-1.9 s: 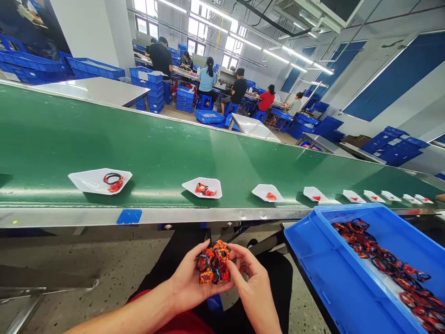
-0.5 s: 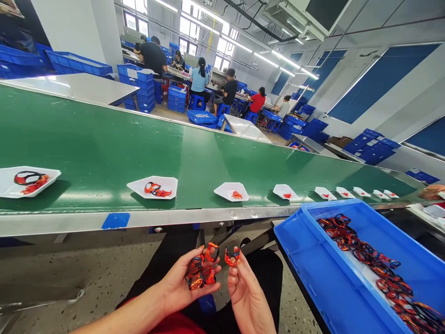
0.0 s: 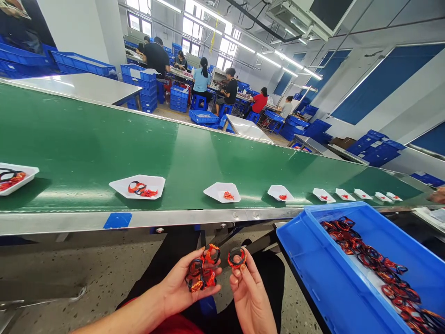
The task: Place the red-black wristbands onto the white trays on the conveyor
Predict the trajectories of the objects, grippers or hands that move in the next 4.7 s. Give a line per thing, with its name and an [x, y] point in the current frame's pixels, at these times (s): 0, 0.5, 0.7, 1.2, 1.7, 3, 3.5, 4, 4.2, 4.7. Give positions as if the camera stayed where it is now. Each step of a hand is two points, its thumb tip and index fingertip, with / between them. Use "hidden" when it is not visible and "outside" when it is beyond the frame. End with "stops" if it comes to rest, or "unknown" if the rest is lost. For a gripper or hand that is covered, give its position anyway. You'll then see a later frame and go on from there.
bunch of red-black wristbands: [203, 269] [202, 269] [201, 269] [198, 265] [191, 257] [192, 258] [191, 253] [192, 267] stops
red-black wristband: [236, 258] [268, 314] [249, 267] [224, 238] [90, 186] stops
red-black wristband: hidden hidden hidden hidden hidden [232, 211] [203, 188] stops
red-black wristband: hidden hidden hidden hidden hidden hidden hidden [215, 254] [221, 255] [235, 260]
left hand: [205, 249]/[213, 254] [205, 252]/[212, 256] [205, 251]/[211, 256] [200, 246]/[209, 249] [190, 239]/[201, 241] [192, 237]/[203, 239] [190, 233]/[203, 232] [197, 244]/[208, 244] [199, 246]/[208, 247] [200, 245]/[206, 249]
right hand: [243, 265]/[244, 250] [260, 290]/[259, 272] [256, 270]/[254, 251] [232, 241]/[230, 226] [206, 226]/[201, 214] [241, 213]/[232, 214] [208, 259]/[205, 238] [220, 253]/[221, 245] [224, 254]/[222, 246] [230, 255]/[223, 253]

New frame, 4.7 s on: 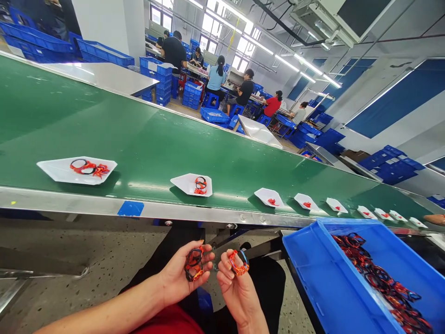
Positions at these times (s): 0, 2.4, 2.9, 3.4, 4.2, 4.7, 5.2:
bunch of red-black wristbands: [195, 263] hidden hidden [220, 255] hidden hidden hidden
red-black wristband: hidden hidden hidden [235, 244] [189, 184] [159, 180] [159, 180]
red-black wristband: hidden hidden hidden hidden [187, 260] [198, 247] [217, 248]

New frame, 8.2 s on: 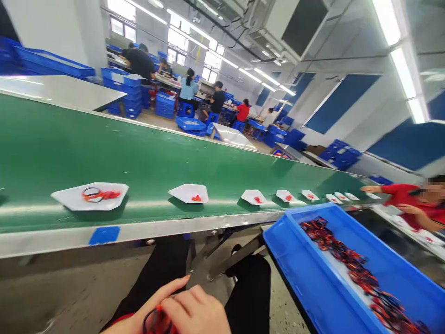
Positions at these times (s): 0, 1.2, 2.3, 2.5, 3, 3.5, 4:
bunch of red-black wristbands: [159, 322] [195, 333] [176, 306] [170, 301] [183, 286] [187, 292] [167, 269]
red-black wristband: hidden [192, 297] [117, 199] [77, 202] stops
red-black wristband: hidden hidden hidden hidden hidden [213, 247] [173, 202]
left hand: [177, 306]/[183, 288] [197, 287]/[206, 305] [168, 267]/[186, 290] [159, 261]/[178, 282] [184, 248]/[197, 266] [187, 255]/[199, 271] [167, 246]/[177, 247]
right hand: outside/[161, 312] [204, 290]/[201, 277] [130, 197]/[129, 190] [127, 197]/[127, 187] [187, 275]/[186, 263] [225, 247]/[221, 254] [176, 202]/[178, 203]

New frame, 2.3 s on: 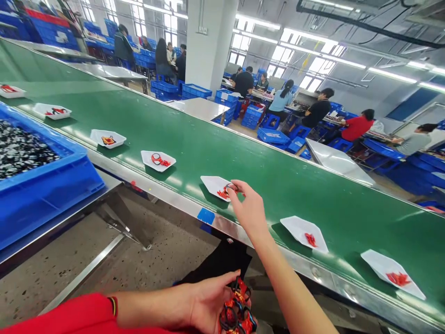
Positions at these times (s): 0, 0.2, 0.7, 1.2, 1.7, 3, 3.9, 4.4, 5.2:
bunch of red-black wristbands: [237, 311] [234, 301] [254, 300] [255, 311] [240, 269] [246, 280] [255, 290] hidden hidden
red-black wristband: [230, 189] [209, 182] stops
red-black wristband: hidden hidden hidden [316, 289] [260, 208] [181, 178] stops
red-black wristband: hidden hidden hidden hidden hidden [303, 280] [272, 215] stops
red-black wristband: hidden hidden hidden hidden hidden hidden hidden [304, 303] [321, 234]
left hand: [236, 266]/[249, 304] [231, 255]/[244, 289] [259, 260]/[270, 292] [261, 270]/[272, 299] [245, 247]/[252, 254] [255, 262]/[260, 270] [261, 261]/[277, 274] [260, 265]/[272, 278] [259, 260]/[270, 273]
right hand: [230, 190]/[229, 183] [228, 189]/[228, 180] [264, 295]/[263, 281] [318, 301]/[309, 305] [264, 211]/[264, 212] [308, 276]/[302, 266] [268, 294]/[263, 278] [307, 310]/[296, 302] [332, 233]/[330, 233]

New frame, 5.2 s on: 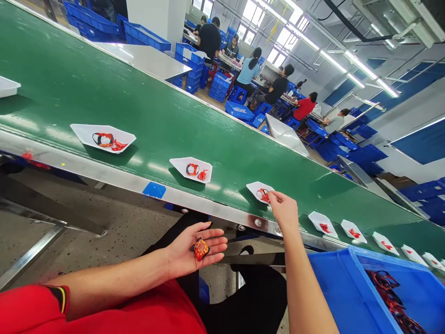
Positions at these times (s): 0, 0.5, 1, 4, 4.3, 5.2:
red-black wristband: [264, 194] [125, 126] stops
red-black wristband: [200, 249] [208, 248] [225, 250] [241, 190] stops
bunch of red-black wristbands: hidden hidden hidden outside [327, 316] [258, 270]
left hand: [212, 224]/[222, 232] [214, 222]/[225, 231] [223, 239]/[226, 244] [248, 270]/[244, 285] [293, 268]/[317, 302] [261, 244]/[270, 263]
right hand: [272, 191]/[271, 192] [204, 260]/[210, 241] [226, 252]/[222, 252] outside [321, 301]/[312, 279] [265, 271]/[270, 251]

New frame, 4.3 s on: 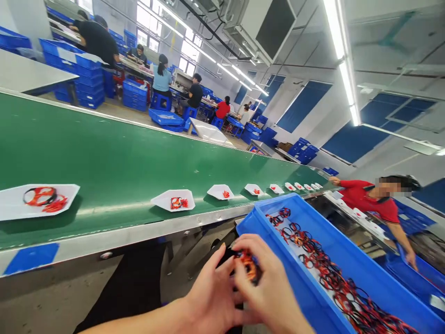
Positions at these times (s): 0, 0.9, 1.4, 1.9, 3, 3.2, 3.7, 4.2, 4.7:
bunch of red-black wristbands: [247, 266] [206, 266] [204, 270] [198, 267] [174, 257] [173, 262] [174, 270] [170, 276] [161, 262]
red-black wristband: hidden hidden [206, 254] [202, 245] [141, 203] stops
red-black wristband: hidden hidden hidden hidden [190, 247] [196, 243] [190, 240] [186, 243] [176, 232]
left hand: [226, 246]/[245, 260] [205, 242]/[216, 253] [205, 244]/[216, 253] [197, 242]/[208, 250] [173, 233]/[189, 231] [177, 237]/[190, 237] [187, 245]/[191, 246] [186, 250]/[187, 259] [173, 234]/[180, 237]
right hand: [242, 258]/[236, 247] [210, 263]/[210, 243] [216, 261]/[224, 236] [215, 250]/[219, 231] [194, 256]/[193, 238] [201, 254]/[208, 230] [199, 256]/[200, 235] [197, 244]/[195, 235] [183, 234]/[184, 222]

